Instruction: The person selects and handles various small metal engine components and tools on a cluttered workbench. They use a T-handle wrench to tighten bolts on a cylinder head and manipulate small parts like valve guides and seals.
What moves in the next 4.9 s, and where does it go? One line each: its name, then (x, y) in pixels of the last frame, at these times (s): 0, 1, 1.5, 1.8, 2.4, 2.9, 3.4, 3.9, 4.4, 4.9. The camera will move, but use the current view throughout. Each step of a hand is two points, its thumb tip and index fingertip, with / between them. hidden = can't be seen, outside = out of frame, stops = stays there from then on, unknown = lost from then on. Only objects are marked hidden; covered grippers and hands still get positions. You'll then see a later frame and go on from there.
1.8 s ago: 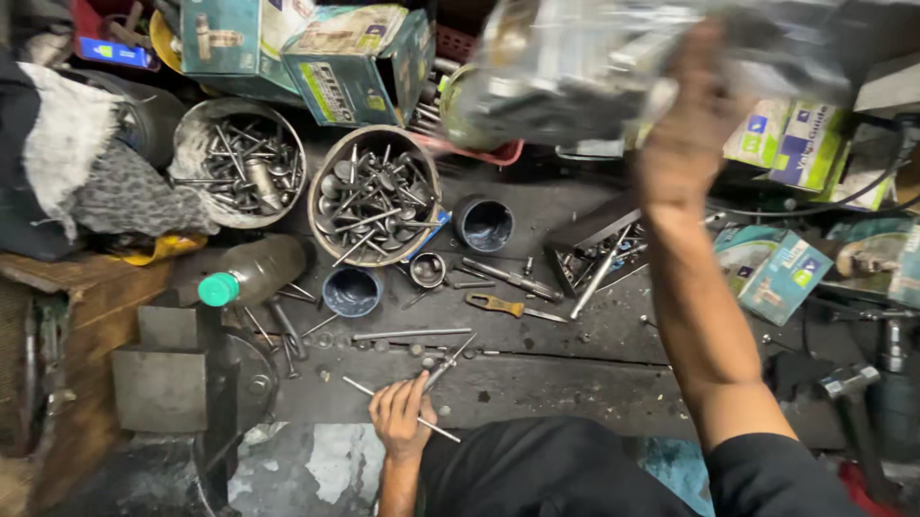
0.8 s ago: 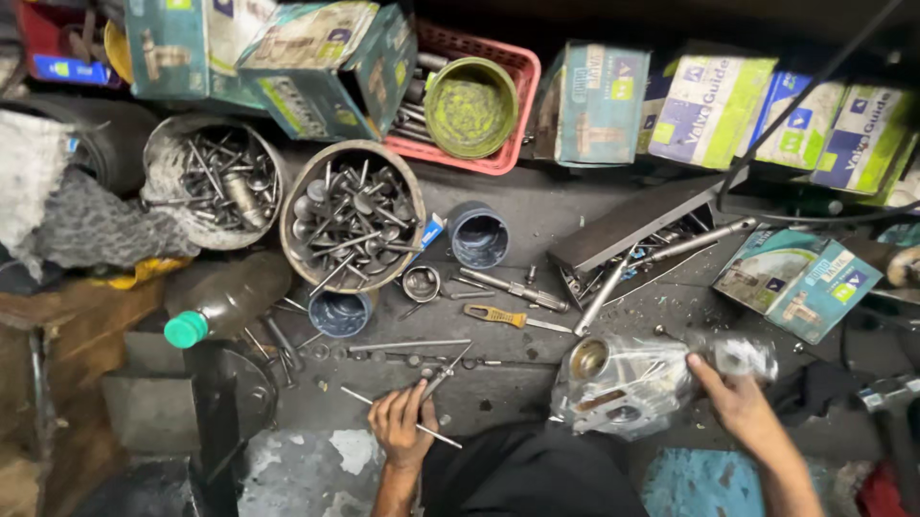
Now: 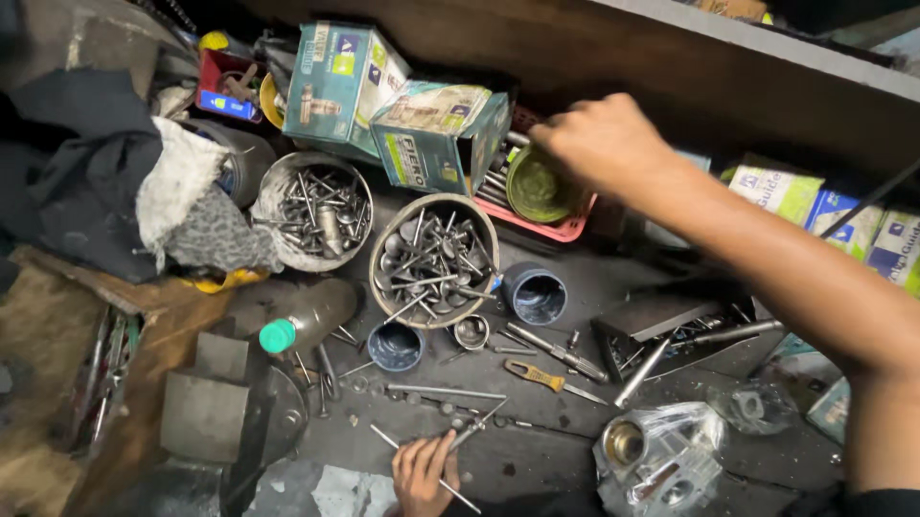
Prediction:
green round cup: (543, 184) (606, 281) (596, 277) stops
steel T-handle wrench: (459, 438) (460, 442) (461, 439) (463, 439) (465, 438) (464, 439) (461, 440) (462, 440) (479, 439) outside
small blue metal cutter head: hidden hidden hidden hidden hidden hidden hidden (673, 381) outside outside
left hand: (455, 441)/(453, 424) (456, 445)/(454, 427) (455, 450)/(452, 432) (455, 449)/(452, 433) (454, 448)/(452, 433) (455, 449)/(452, 435) (454, 447)/(451, 432) (456, 449)/(452, 435) (468, 458)/(468, 443) outside
right hand: (561, 157)/(550, 136) (649, 254)/(654, 232) (570, 167)/(575, 162) (607, 146)/(602, 139) (566, 190)/(569, 185) (580, 194)/(576, 178) (556, 214)/(548, 206) (691, 397)/(670, 379) outside outside

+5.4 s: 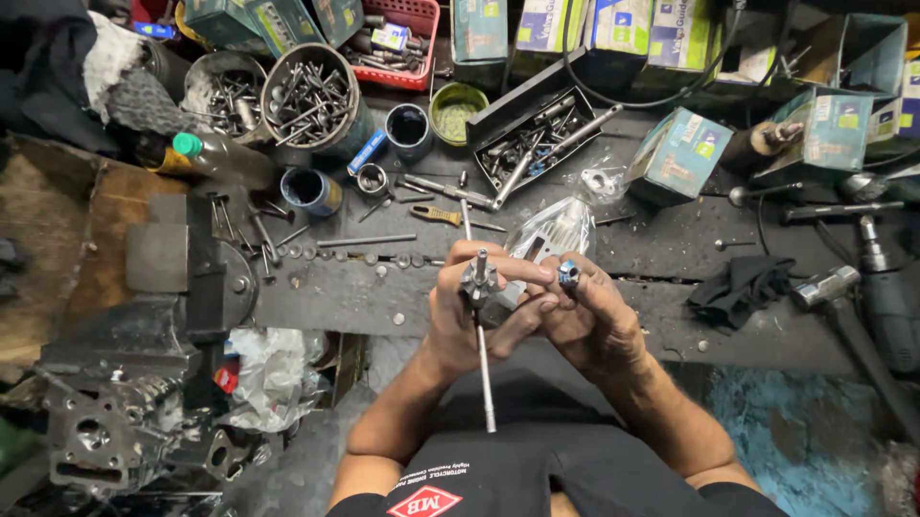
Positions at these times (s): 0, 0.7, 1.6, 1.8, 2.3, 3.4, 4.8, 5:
steel T-handle wrench: (479, 292) (488, 295) (504, 301) (495, 287) (506, 282) (475, 267) (513, 259) (516, 259)
small blue metal cutter head: (568, 271) (568, 290) (567, 291) (572, 287) (573, 289) (547, 303) (543, 325) (543, 327)
left hand: (551, 300)/(495, 267) (557, 310)/(507, 285) (553, 304)/(512, 280) (559, 304)/(511, 278) (560, 306)/(520, 277) (544, 303)/(499, 268) (540, 311)/(529, 268) (543, 312)/(533, 270)
right hand: (589, 281)/(564, 288) (581, 302)/(574, 305) (583, 304)/(566, 312) (586, 295)/(565, 301) (578, 292)/(543, 297) (555, 312)/(563, 308) (546, 319)/(550, 296) (546, 322)/(549, 299)

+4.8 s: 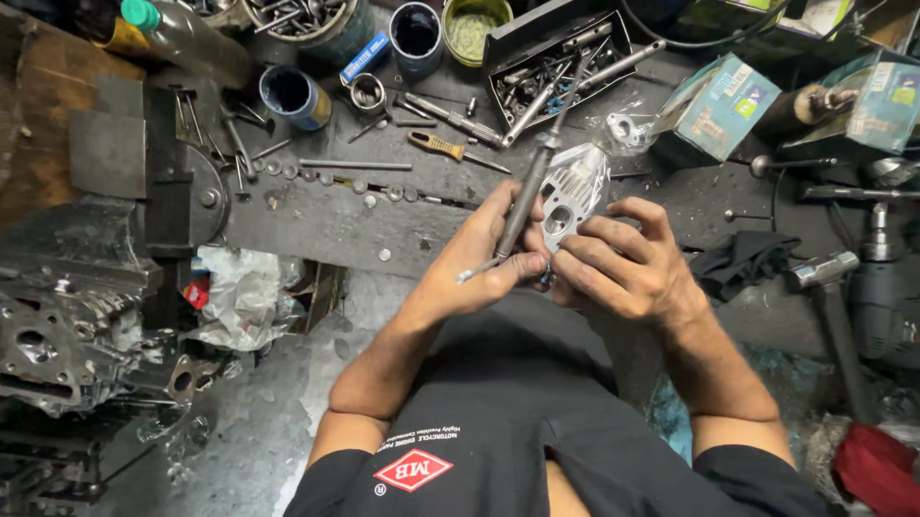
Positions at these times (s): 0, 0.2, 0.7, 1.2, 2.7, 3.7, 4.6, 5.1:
steel T-handle wrench: (523, 204) (526, 204) (513, 200) (516, 199) (531, 219) (480, 205) (439, 210) (466, 202)
small blue metal cutter head: (546, 279) (545, 281) (542, 271) (542, 267) hidden (521, 257) (540, 217) (551, 230)
left hand: (544, 263)/(539, 215) (547, 265)/(543, 218) (543, 263)/(530, 209) (547, 261)/(533, 212) (540, 284)/(545, 240) (519, 248)/(503, 215) (439, 229)/(437, 202) (453, 245)/(474, 203)
right hand: (550, 273)/(560, 249) (549, 276)/(557, 253) (530, 286)/(562, 256) (530, 269)/(558, 248) (535, 297)/(533, 264) (522, 263)/(519, 235) (535, 230)/(541, 206) (559, 242)/(553, 220)

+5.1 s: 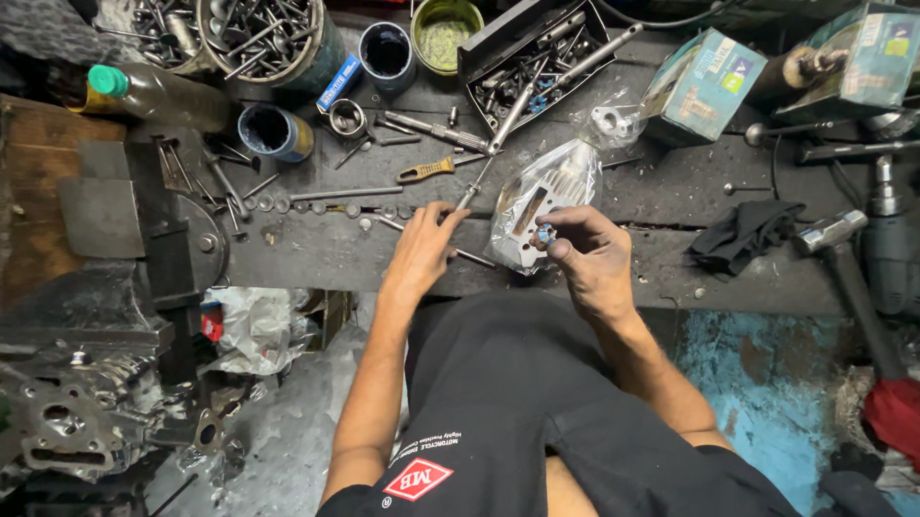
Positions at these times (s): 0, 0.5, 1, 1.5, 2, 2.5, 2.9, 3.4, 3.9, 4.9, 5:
small blue metal cutter head: (545, 234) (510, 251) (502, 250) (491, 261) (483, 276) (492, 267) (500, 259) (511, 248) hidden hidden hidden
straight knurled steel tap wrench: (857, 149) (857, 149) (857, 149) (857, 149) (864, 166) (873, 185) (557, 256) (592, 262) (547, 228) (609, 265) (521, 258)
left hand: (452, 254)/(467, 210) (501, 258)/(512, 240) (490, 260)/(484, 253) (497, 264)/(490, 247) (473, 273)/(487, 257) (502, 269)/(506, 248) (510, 254)/(518, 231) (477, 250)/(506, 229) (467, 254)/(493, 227) (462, 264)/(488, 235) (463, 264)/(488, 234)
right hand: (554, 247)/(547, 222) (520, 253)/(525, 235) (517, 262)/(520, 236) (574, 255)/(569, 243) (820, 139)/(866, 101) (846, 168)/(887, 141) (608, 274)/(602, 245) (578, 263)/(583, 236) (574, 268)/(566, 225) (572, 267)/(584, 227) (556, 280)/(549, 233)

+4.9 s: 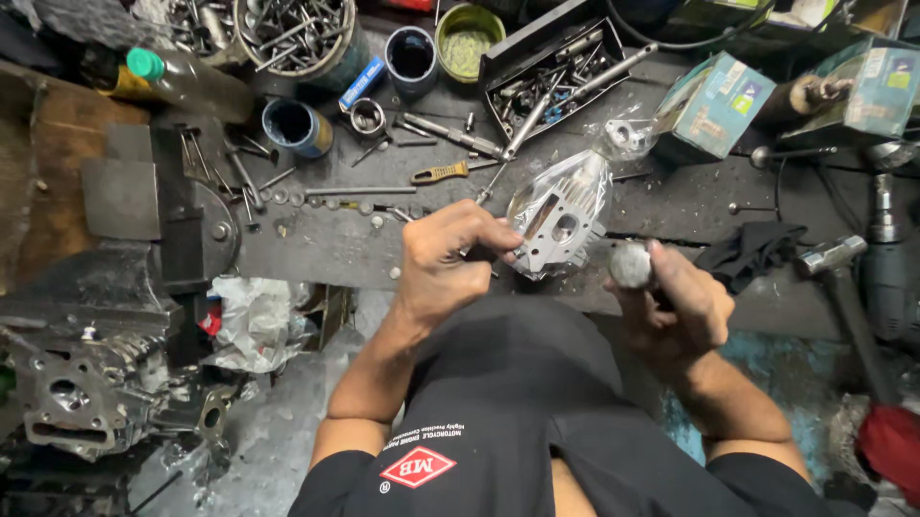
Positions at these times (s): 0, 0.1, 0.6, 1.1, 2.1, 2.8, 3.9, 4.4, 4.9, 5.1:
small blue metal cutter head: hidden hidden hidden hidden (417, 202) (442, 249) hidden hidden hidden hidden
straight knurled steel tap wrench: (630, 266) (540, 258) (538, 270) (556, 255) (702, 200) (694, 217) stops
small yellow-handled file: (459, 169) (459, 169) (459, 169) (459, 169) (459, 169) (416, 167) (530, 254) (528, 263) (529, 269) (529, 271)
left hand: (479, 261)/(508, 234) (481, 262)/(508, 233) (475, 256)/(505, 228) (477, 260)/(500, 233) (414, 203)/(421, 195) (446, 256)/(435, 236) (457, 244)/(467, 224) (459, 248)/(468, 227) (459, 260)/(468, 240) (459, 256)/(466, 241)
right hand: (588, 270)/(605, 229) (570, 283)/(567, 236) (573, 298)/(558, 252) (580, 281)/(581, 245) (690, 218)/(702, 199) (437, 181)/(425, 166) (549, 278)/(537, 242) (538, 280)/(530, 250) (543, 286)/(532, 259) (544, 287)/(534, 263)

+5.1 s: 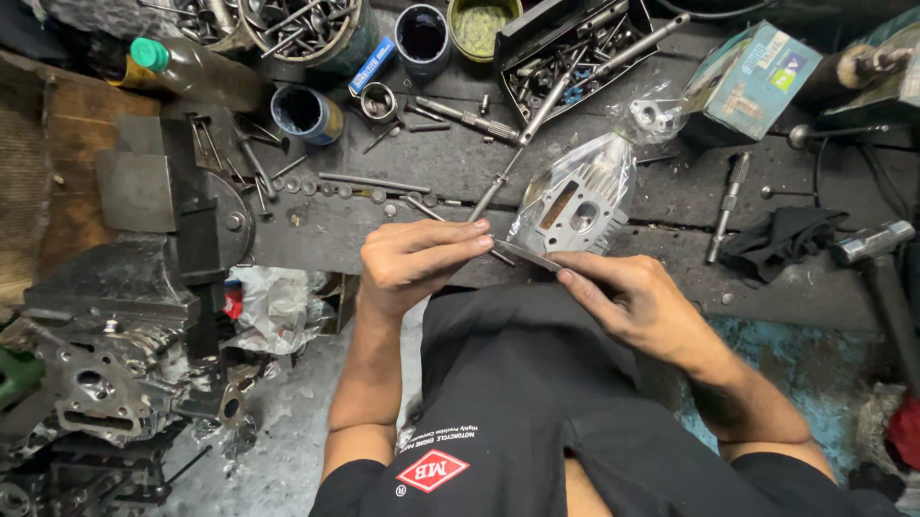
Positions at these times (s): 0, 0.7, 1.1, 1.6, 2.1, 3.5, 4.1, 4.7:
small blue metal cutter head: hidden (490, 246) (492, 246) (496, 243) hidden (515, 262) (536, 288) (540, 280)
small yellow-handled file: (549, 264) (540, 275) (542, 277) (548, 272) (552, 270) (567, 259) (584, 270) (584, 270)
left hand: (476, 251)/(483, 236) (476, 263)/(485, 247) (476, 260)/(487, 249) (486, 252)/(490, 243) (492, 250)/(500, 236) (516, 271)/(508, 253) (531, 296)/(525, 274) (535, 283)/(542, 260)
right hand: (565, 282)/(555, 256) (558, 282)/(542, 306) (554, 285)/(541, 308) (562, 280)/(547, 297) (564, 277)/(550, 299) (574, 271)/(554, 288) (549, 295)/(558, 269) (541, 294)/(558, 271)

